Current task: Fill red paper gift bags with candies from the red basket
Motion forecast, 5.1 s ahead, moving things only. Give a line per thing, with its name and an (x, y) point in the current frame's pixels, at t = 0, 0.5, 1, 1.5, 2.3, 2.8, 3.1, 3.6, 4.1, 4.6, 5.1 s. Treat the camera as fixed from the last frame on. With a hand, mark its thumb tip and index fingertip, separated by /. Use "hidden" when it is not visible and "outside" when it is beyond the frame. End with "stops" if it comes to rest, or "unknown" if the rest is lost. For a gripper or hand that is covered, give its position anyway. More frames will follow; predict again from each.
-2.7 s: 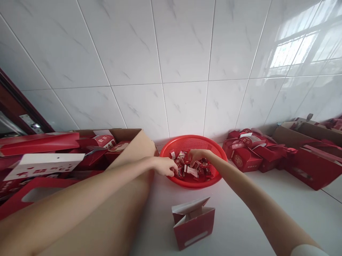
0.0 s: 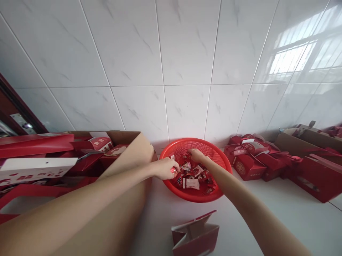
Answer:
bunch of red and gold wrapped candies: (174, 170) (174, 171) (178, 157) (181, 157) (183, 159) (182, 158) (182, 158) (182, 156) stops
left hand: (170, 177)/(179, 174) (171, 176)/(179, 174) (179, 162)/(185, 160) (185, 159)/(178, 164) (183, 158)/(175, 164) (182, 157)/(176, 165) (181, 158)/(175, 166) (180, 155)/(173, 161) (181, 156)/(171, 160) (181, 155)/(173, 162) (181, 156)/(173, 162)
right hand: (185, 157)/(186, 154) (186, 160)/(186, 157) (190, 156)/(190, 154) (188, 150)/(188, 151) (188, 174)/(188, 172) (188, 170)/(186, 170) (190, 172)/(193, 171) (182, 175)/(183, 171) (191, 160)/(192, 159) (191, 156)/(192, 155) (187, 164)/(185, 162)

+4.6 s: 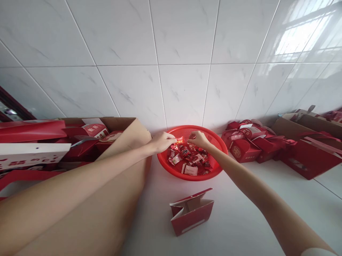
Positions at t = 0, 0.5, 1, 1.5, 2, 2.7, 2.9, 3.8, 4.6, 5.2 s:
red paper gift bag with window: (192, 213) (192, 213) (192, 213) (192, 213) (192, 213) (192, 213) (192, 213) (189, 196) (190, 198) (191, 199)
bunch of red and gold wrapped candies: (178, 141) (179, 140) (179, 137) (177, 133) (183, 142) (197, 162) (195, 161) (183, 168) hidden hidden
bunch of red and white wrapped candies: (192, 138) (187, 145) (184, 144) (194, 143) (209, 141) (216, 168) (216, 169) (203, 170) (201, 182) (195, 174)
left hand: (178, 141)/(170, 147) (177, 141)/(170, 147) (177, 137)/(170, 144) (177, 132)/(170, 140) unknown
right hand: (188, 141)/(190, 141) (185, 149)/(183, 148) (179, 152)/(179, 152) unknown

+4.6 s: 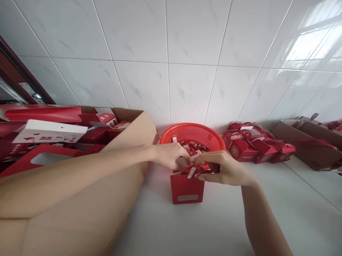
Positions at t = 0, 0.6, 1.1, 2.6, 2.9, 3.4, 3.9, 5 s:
red paper gift bag with window: (187, 185) (187, 186) (189, 183) (189, 185) (190, 185) (190, 185) (190, 185) (192, 181)
bunch of red and white wrapped candies: (198, 169) (194, 163) (198, 155) (221, 154) (206, 156) (198, 150) (194, 156) hidden
left hand: (180, 168)/(187, 172) (182, 169)/(187, 167) (179, 165)/(184, 167) (180, 165)/(191, 165) (193, 176)/(195, 167) (196, 157)/(192, 163) (179, 158)/(181, 163) (188, 152)/(187, 155)
right hand: (199, 176)/(194, 169) (194, 167)/(189, 162) (200, 161)/(201, 157) (219, 142)/(220, 142) (208, 139)/(207, 140) (201, 145)/(200, 146) (200, 156)/(197, 155) (201, 167)/(196, 149)

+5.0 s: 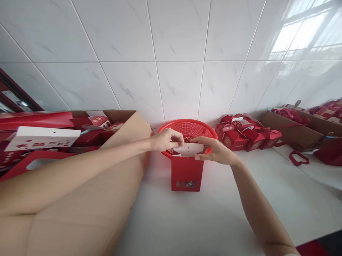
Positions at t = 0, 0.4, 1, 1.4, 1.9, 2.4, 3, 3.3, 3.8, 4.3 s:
red paper gift bag with window: (187, 170) (188, 175) (189, 177) (190, 174) (193, 171) (192, 173) (193, 178) (192, 180) (197, 177) (194, 177)
left hand: (181, 145)/(181, 148) (186, 153)/(189, 148) (179, 161)/(180, 165) (180, 164)/(186, 162) (181, 164)/(185, 168) (178, 163)/(179, 167) (182, 166)/(184, 167) (186, 161)/(184, 163) (188, 156)/(178, 163) (187, 160)/(176, 165)
right hand: (194, 157)/(189, 142) (197, 159)/(195, 156) (198, 164)/(196, 160) (202, 164)/(201, 157) (205, 164)/(205, 156) (206, 168)/(204, 165) (202, 163)/(200, 162) (203, 161)/(200, 165) (209, 158)/(203, 162) (204, 163)/(198, 164)

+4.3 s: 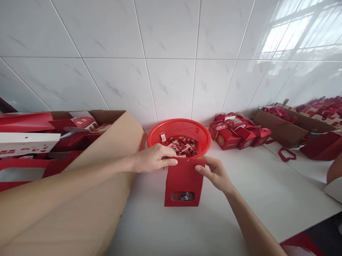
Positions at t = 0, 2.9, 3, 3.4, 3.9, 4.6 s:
gift bag with cartoon wedding couple: (25, 147) (25, 147) (25, 147) (91, 150) (170, 154) (186, 198)
right hand: (196, 165)/(191, 165) (204, 168)/(202, 170) (203, 169)/(201, 170) (200, 172)/(198, 175) (202, 170)/(200, 169) (193, 189)/(188, 186)

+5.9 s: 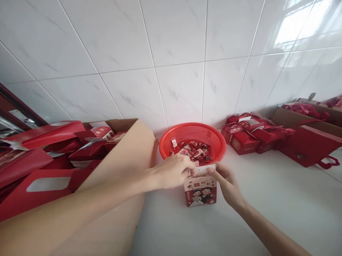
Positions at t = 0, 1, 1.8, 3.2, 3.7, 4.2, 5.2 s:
pale pink candy packets: hidden hidden (182, 151) (181, 143) (178, 142) (176, 142) (175, 146)
left hand: (187, 171)/(194, 180) (193, 170)/(198, 177) (167, 160)/(172, 162) (181, 138)/(175, 145) unknown

